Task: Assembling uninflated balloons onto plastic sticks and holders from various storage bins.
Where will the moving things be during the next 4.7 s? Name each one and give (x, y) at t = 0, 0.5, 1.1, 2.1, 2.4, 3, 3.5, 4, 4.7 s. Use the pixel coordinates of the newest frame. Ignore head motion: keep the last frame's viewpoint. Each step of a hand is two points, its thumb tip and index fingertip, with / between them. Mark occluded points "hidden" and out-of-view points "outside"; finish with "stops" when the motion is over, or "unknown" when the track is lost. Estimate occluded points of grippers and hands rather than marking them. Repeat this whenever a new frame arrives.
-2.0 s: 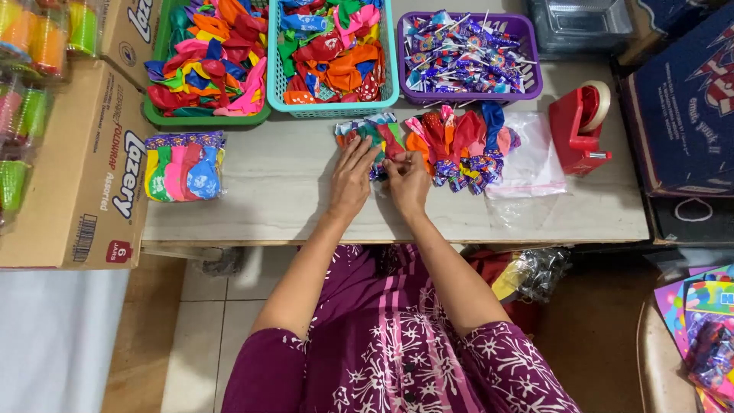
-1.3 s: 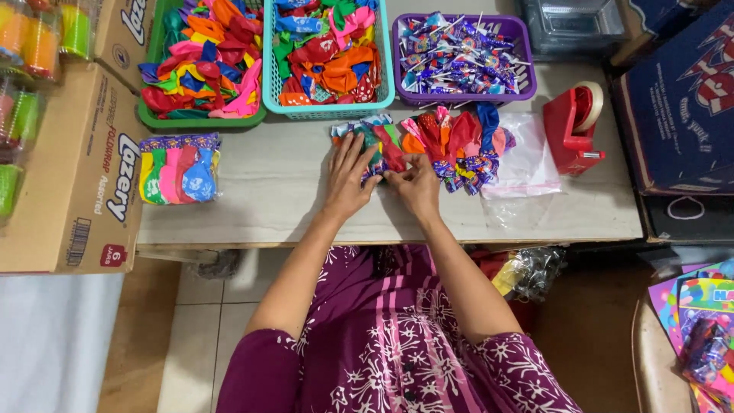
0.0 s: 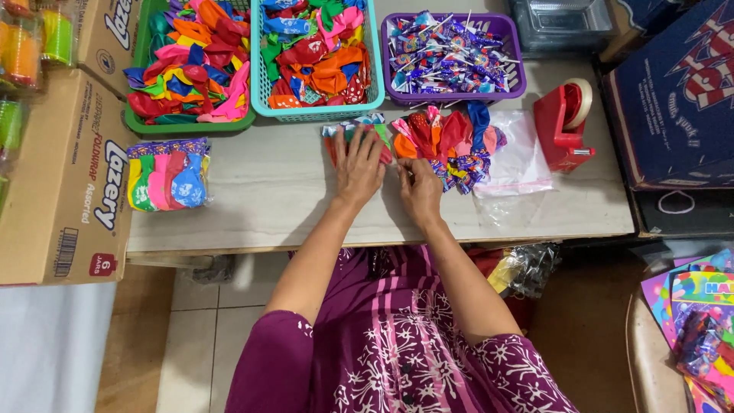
yellow dotted balloon with lollipop: hidden hidden (459, 173) (410, 191) (379, 192) (377, 181) (368, 166) (361, 140) (365, 136)
left hand: (380, 164)/(381, 142) (385, 168)/(390, 148) (381, 166)/(380, 136) (356, 177)/(357, 152) (364, 164)/(367, 148) (364, 154)/(365, 149) (362, 153)/(364, 148) (366, 157)/(368, 153) (373, 157)/(376, 140)
right hand: (401, 167)/(400, 165) (404, 174)/(405, 169) (469, 180)/(479, 172) (452, 202)/(455, 196) (414, 207)/(416, 203) (397, 198)/(404, 197) (384, 181)/(390, 176) (377, 159)/(389, 149) (378, 165)/(389, 150)

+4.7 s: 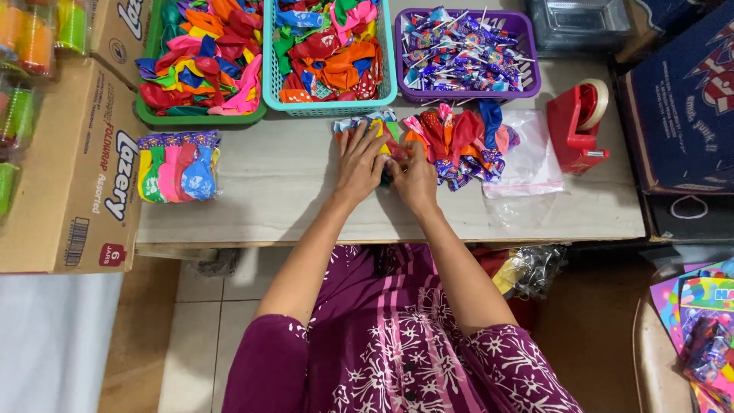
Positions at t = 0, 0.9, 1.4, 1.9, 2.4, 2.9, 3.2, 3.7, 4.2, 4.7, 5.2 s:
orange balloon with lollipop: hidden (481, 141) (492, 152) (446, 167) (402, 188) (400, 169) (396, 158) (384, 133) stops
left hand: (384, 154)/(389, 137) (433, 159)/(441, 127) (425, 171)/(437, 152) (359, 165)/(362, 144) (383, 166)/(388, 142) (390, 149)/(394, 141) (390, 151)/(394, 142) (392, 152)/(395, 143) (393, 155)/(398, 149) (374, 176)/(370, 142) (374, 164)/(375, 126)
right hand: (390, 162)/(401, 148) (507, 173)/(514, 160) (516, 172)/(523, 168) (475, 197)/(480, 185) (429, 211)/(432, 203) (412, 191)/(415, 187) (400, 178)/(407, 168) (397, 159)/(405, 155) (402, 154)/(407, 155) (392, 164)/(397, 135) (378, 160)/(373, 127)

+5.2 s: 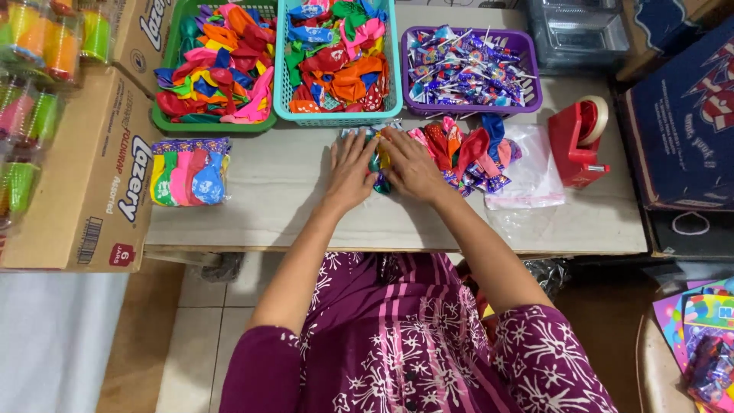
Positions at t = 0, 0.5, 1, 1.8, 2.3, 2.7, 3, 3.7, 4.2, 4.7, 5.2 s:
left hand: (376, 174)/(379, 137) (375, 169)/(377, 143) (384, 192)/(375, 150) (379, 187)/(382, 155) (377, 176)/(386, 150) (396, 182)/(396, 145) (386, 174)/(396, 150) (371, 191)/(363, 154) (360, 177)/(364, 156) (359, 172)/(369, 163) (362, 179)/(368, 166)
right hand: (381, 169)/(376, 137) (382, 166)/(377, 138) (390, 192)/(381, 146) (400, 180)/(398, 152) (397, 181)/(398, 153) (407, 191)/(414, 164) (414, 191)/(413, 168) (387, 185)/(391, 156) (389, 177)/(385, 155) (391, 180)/(387, 161) (391, 178)/(387, 166)

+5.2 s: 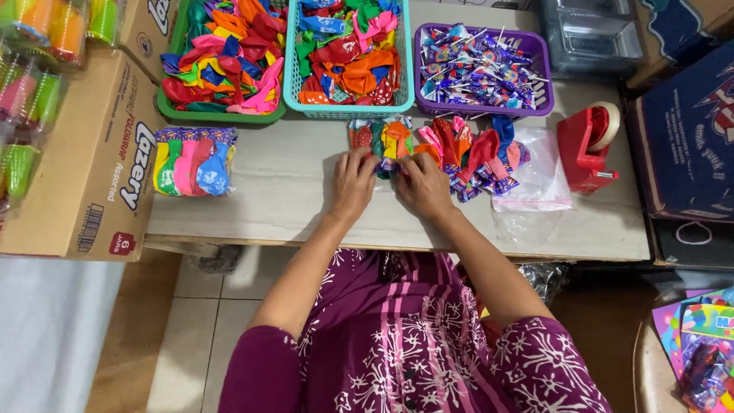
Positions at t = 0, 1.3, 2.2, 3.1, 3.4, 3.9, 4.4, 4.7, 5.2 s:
left hand: (372, 175)/(378, 161) (358, 193)/(357, 174) (382, 195)/(384, 194) (374, 210)/(382, 196) (372, 211)/(382, 197) (353, 205)/(371, 192) (359, 192)/(361, 196) (358, 191)/(359, 190) (363, 176)/(365, 177)
right hand: (401, 174)/(398, 162) (375, 201)/(371, 177) (402, 212)/(396, 185) (389, 198)/(383, 173) (393, 204)/(386, 178) (413, 194)/(398, 188) (416, 192)/(414, 191) (416, 189)/(418, 186) (412, 174)/(413, 175)

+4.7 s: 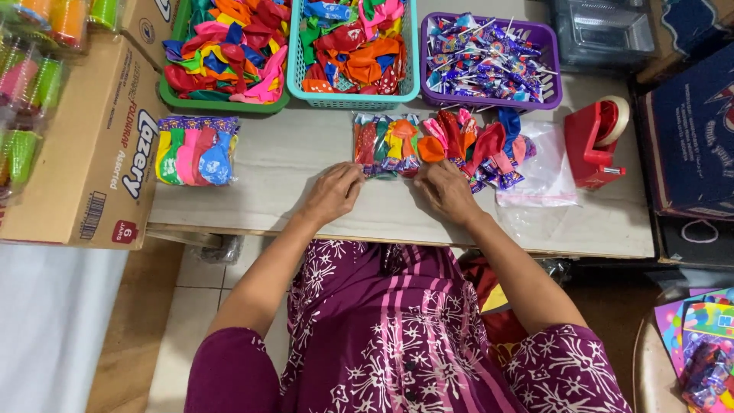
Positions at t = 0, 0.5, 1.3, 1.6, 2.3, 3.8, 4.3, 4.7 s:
left hand: (359, 183)/(360, 182) (364, 168)/(366, 169) (367, 152)/(364, 155) (366, 150)/(363, 153) (365, 149)/(363, 153) (405, 183)/(406, 157) (409, 184)/(410, 156) (410, 182)/(411, 154)
right hand: (418, 182)/(420, 179) (413, 166)/(415, 167) (413, 155)/(417, 161) (412, 153)/(419, 156) (384, 176)/(380, 157) (414, 157)/(418, 147) (414, 156)/(417, 151) (421, 162)/(415, 154)

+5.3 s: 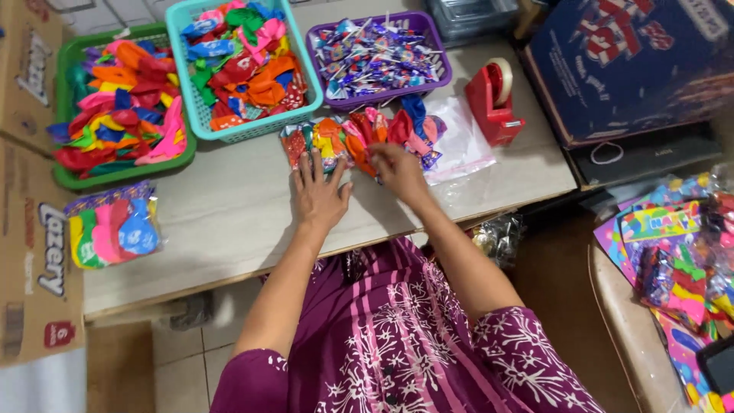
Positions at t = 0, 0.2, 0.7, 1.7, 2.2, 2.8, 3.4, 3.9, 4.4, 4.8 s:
red tape dispenser: (493, 103) (493, 103) (494, 102) (486, 106) (476, 109) (486, 109) stops
right hand: (373, 159)/(368, 148) (493, 116)/(492, 111) (490, 136)/(526, 110) (481, 136)/(510, 122) (473, 139)/(502, 126) (510, 116)/(515, 125) (503, 113)/(506, 112) (512, 126)/(518, 122) (510, 134)/(519, 130) (508, 139)/(519, 136)

